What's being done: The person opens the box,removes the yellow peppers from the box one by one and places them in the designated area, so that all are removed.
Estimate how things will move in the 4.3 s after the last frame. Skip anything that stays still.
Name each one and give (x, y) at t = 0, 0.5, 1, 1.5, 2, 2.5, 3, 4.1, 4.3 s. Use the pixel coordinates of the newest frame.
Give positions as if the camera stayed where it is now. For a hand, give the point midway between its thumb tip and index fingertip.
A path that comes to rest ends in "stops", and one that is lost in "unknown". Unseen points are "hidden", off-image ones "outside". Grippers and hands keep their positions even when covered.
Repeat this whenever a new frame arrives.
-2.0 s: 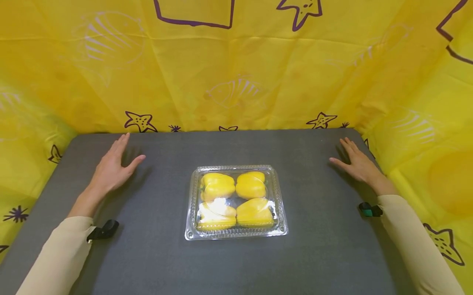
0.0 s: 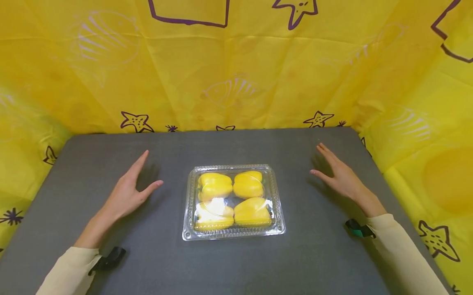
left hand: (150, 167) (159, 172) (166, 179) (174, 182) (182, 190) (186, 199) (189, 210) (195, 217) (196, 217)
right hand: (313, 160) (306, 165) (301, 171) (294, 177) (287, 189) (285, 196) (279, 207) (270, 213) (268, 213)

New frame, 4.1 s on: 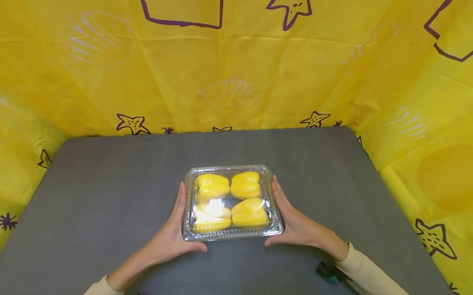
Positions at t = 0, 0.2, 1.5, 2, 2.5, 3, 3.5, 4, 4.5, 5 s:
left hand: (192, 219) (192, 219) (193, 217) (193, 216) (191, 212) (190, 212) (190, 212) (185, 203) stops

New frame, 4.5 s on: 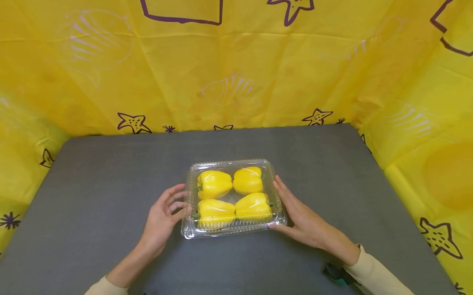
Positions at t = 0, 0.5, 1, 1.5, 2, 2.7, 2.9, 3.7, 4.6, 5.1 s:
right hand: (270, 207) (269, 206) (272, 197) (280, 195) (281, 183) (281, 175) (280, 172) (280, 161) (281, 150) (279, 145)

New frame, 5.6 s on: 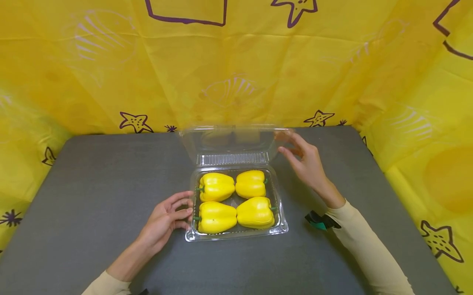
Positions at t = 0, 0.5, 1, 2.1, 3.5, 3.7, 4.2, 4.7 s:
right hand: (276, 141) (275, 135) (272, 132) (270, 129) (266, 133) (265, 133) (264, 136) (263, 140)

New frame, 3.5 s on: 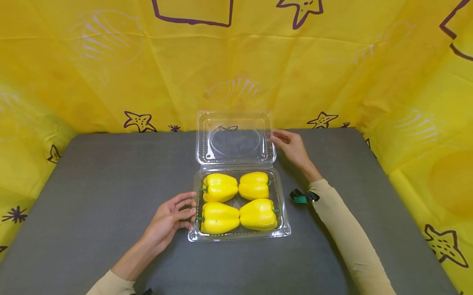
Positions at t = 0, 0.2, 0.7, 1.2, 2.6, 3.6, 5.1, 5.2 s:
right hand: (270, 134) (269, 134) (267, 137) (266, 141) (275, 149) (270, 171) (268, 212) (268, 214)

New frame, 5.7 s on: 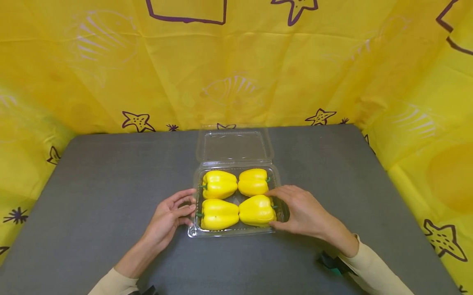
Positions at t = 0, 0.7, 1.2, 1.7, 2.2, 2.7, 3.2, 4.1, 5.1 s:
yellow bell pepper: (257, 211) (257, 210) (258, 208) (258, 209) (259, 208) (263, 206) (266, 206) (269, 207) (278, 195)
right hand: (266, 212) (264, 211) (263, 208) (261, 211) (262, 212) (263, 208) (264, 209) (267, 211) (278, 200)

